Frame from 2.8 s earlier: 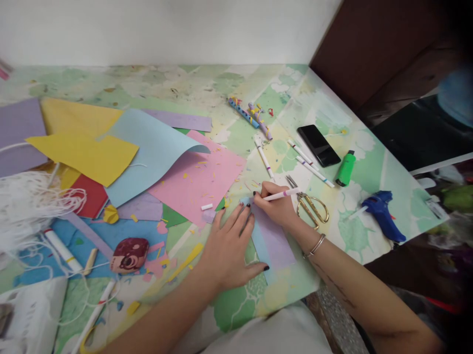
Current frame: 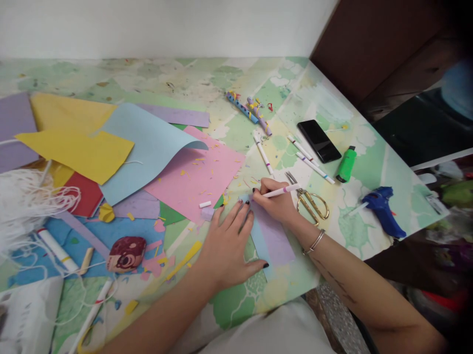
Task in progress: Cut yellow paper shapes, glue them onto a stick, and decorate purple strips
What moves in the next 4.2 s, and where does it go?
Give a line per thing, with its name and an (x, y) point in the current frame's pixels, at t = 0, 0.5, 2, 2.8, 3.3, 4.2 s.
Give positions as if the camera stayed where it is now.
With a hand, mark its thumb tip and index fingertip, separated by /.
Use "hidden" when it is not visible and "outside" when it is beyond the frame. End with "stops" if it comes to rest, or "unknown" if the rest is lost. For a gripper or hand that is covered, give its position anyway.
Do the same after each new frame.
white marker with purple tip: (276, 193) (276, 193) (284, 204) stops
right hand: (257, 192)/(270, 199) (258, 193)/(270, 200) (263, 198)/(276, 208) stops

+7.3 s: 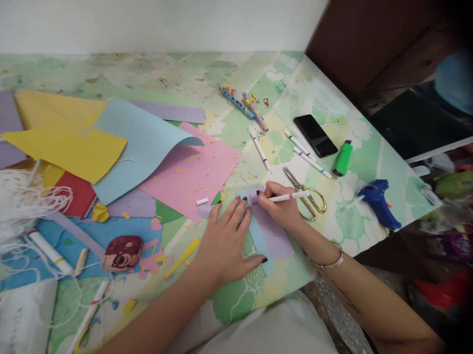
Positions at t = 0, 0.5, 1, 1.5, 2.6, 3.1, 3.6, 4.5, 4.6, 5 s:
white marker with purple tip: (282, 198) (282, 199) (287, 207) stops
right hand: (261, 195)/(274, 203) (261, 197)/(275, 203) (263, 200)/(276, 209) (267, 202)/(281, 212) (267, 202)/(280, 212) (266, 202)/(281, 212) (266, 202)/(281, 213) (264, 204)/(279, 215) (265, 205)/(280, 215) (268, 203)/(282, 212)

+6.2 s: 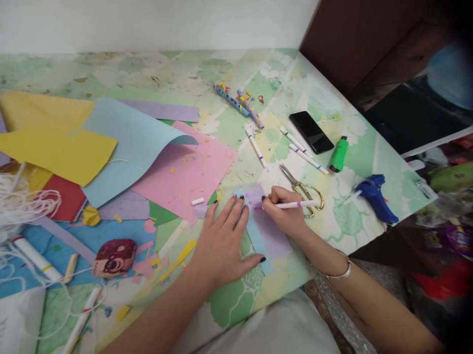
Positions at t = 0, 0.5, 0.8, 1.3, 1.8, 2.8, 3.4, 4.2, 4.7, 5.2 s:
white marker with purple tip: (287, 205) (283, 207) (285, 207) (284, 206) (285, 207) (286, 206) (285, 206) (283, 206) (290, 217) (288, 218)
right hand: (266, 200)/(280, 209) (262, 200)/(277, 209) (264, 201)/(279, 210) (263, 201)/(277, 210) (265, 202)/(279, 210) (265, 201)/(279, 210) (265, 201)/(279, 209) (262, 201)/(276, 210) (265, 210)/(278, 217) (266, 210)/(280, 222)

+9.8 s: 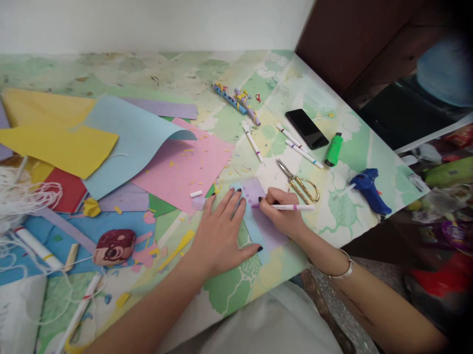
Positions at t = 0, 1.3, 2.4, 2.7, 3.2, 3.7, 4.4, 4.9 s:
white marker with purple tip: (283, 206) (283, 206) (288, 204) (290, 206) (291, 217) stops
right hand: (263, 201)/(277, 210) (263, 201)/(276, 209) (267, 199)/(280, 207) (267, 199)/(280, 208) (269, 210)/(284, 220) stops

